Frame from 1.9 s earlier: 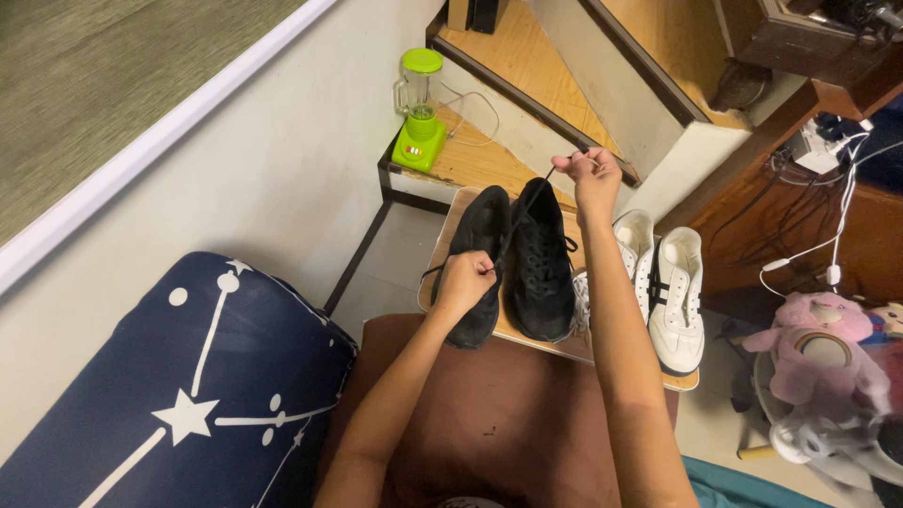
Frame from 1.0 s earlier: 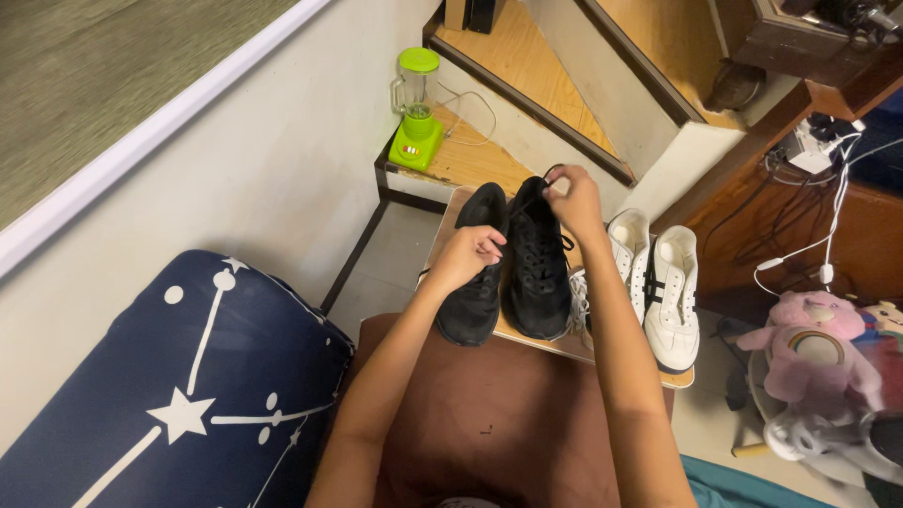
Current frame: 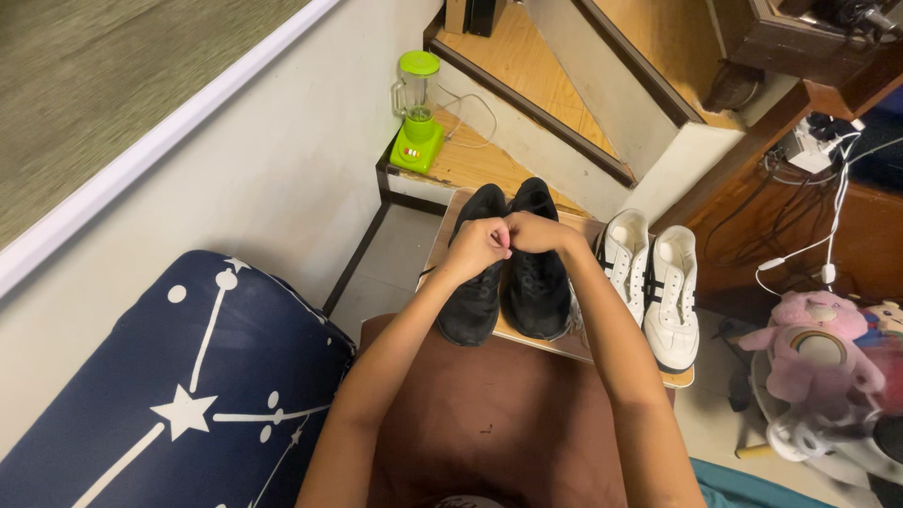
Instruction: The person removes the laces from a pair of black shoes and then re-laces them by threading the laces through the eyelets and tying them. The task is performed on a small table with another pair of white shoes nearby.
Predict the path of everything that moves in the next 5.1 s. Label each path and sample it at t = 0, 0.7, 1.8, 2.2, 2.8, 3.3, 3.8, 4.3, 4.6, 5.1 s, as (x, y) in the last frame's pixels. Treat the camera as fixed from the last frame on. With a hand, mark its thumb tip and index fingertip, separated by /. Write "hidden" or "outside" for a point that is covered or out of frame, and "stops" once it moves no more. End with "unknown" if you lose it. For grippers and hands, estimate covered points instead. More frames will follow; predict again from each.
black shoelace: (492, 264) (485, 259) (478, 257) (478, 262) (468, 259) (467, 254) (455, 261) (461, 288) (451, 310) (471, 309)
left hand: (509, 251)/(503, 245) (483, 242)/(492, 235) (459, 217)/(456, 202) (460, 268)/(457, 262) (457, 239)/(461, 235) (459, 253)/(465, 240) (421, 255)/(427, 239) (407, 261)/(413, 251) (401, 251)/(401, 245) (454, 253)/(450, 252)
right hand: (506, 245)/(502, 244) (510, 255)/(494, 253) (507, 255)/(501, 254) (504, 252)/(496, 253) (473, 269)/(474, 261) (477, 253)/(475, 253) (493, 272)/(486, 269) (508, 320)/(498, 319) (494, 348)/(479, 338) (481, 264)/(477, 257)

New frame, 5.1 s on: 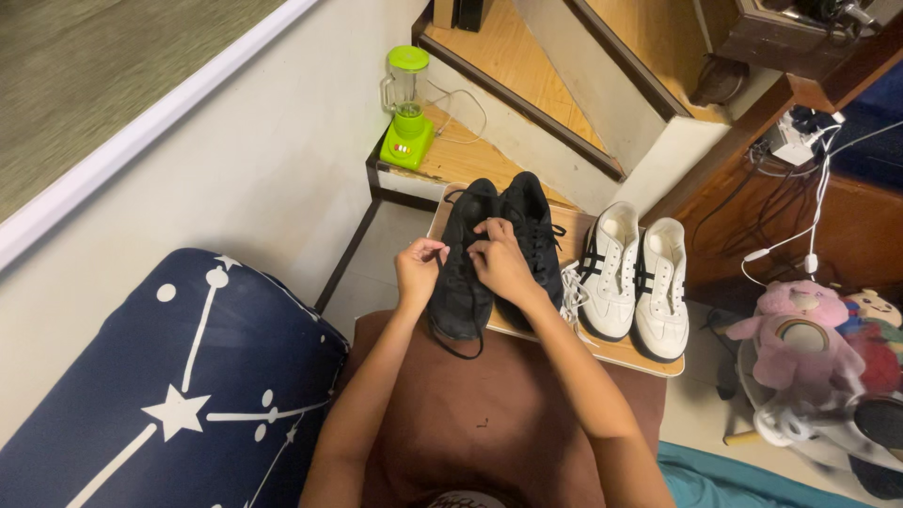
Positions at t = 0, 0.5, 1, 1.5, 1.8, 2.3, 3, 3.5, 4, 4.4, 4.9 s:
black shoelace: (466, 303) (466, 292) (467, 287) (469, 285) (471, 277) (492, 235) (544, 237) (518, 248) (481, 250) stops
left hand: (447, 249)/(444, 247) (449, 246)/(445, 245) (460, 251)/(452, 241) (466, 258)/(453, 235) (465, 257)/(453, 238) (461, 257)/(450, 240) (459, 258)/(454, 242) (457, 245)/(464, 232) (467, 248)/(468, 242) (468, 246)/(466, 245) (466, 235)/(465, 238)
right hand: (475, 259)/(471, 252) (463, 259)/(463, 248) (464, 253)/(464, 247) (476, 244)/(474, 241) (489, 230)/(487, 227) (618, 187)/(620, 187) (749, 223)/(754, 223) (648, 214)/(649, 213) (501, 243)/(493, 232) (491, 253)/(481, 241) (499, 252)/(493, 242)

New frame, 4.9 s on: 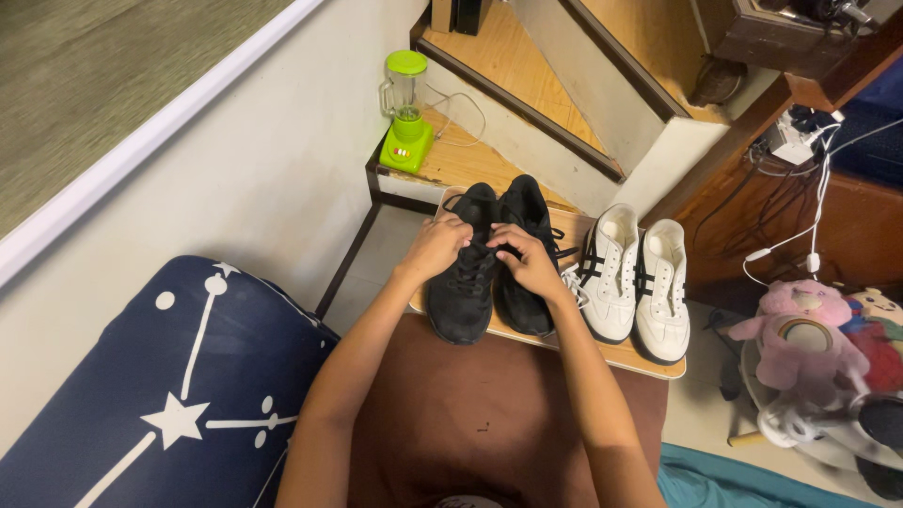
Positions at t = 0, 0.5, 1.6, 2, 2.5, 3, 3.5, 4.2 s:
black shoelace: (476, 255) (477, 258) (464, 255) (474, 258) (499, 255) (494, 271) (470, 264) (469, 274)
left hand: (464, 240)/(463, 243) (468, 250)/(469, 251) (383, 229)/(383, 230) (384, 250)/(381, 247) (491, 261)/(497, 248) (484, 277)/(481, 274) (454, 276)/(451, 277) (483, 286)/(481, 281)
right hand: (497, 257)/(491, 246) (497, 259)/(491, 250) (500, 258)/(505, 256) (537, 258)/(541, 254) (551, 261)/(545, 248) (565, 256)/(561, 244) (597, 245)/(599, 231) (498, 294)/(493, 266)

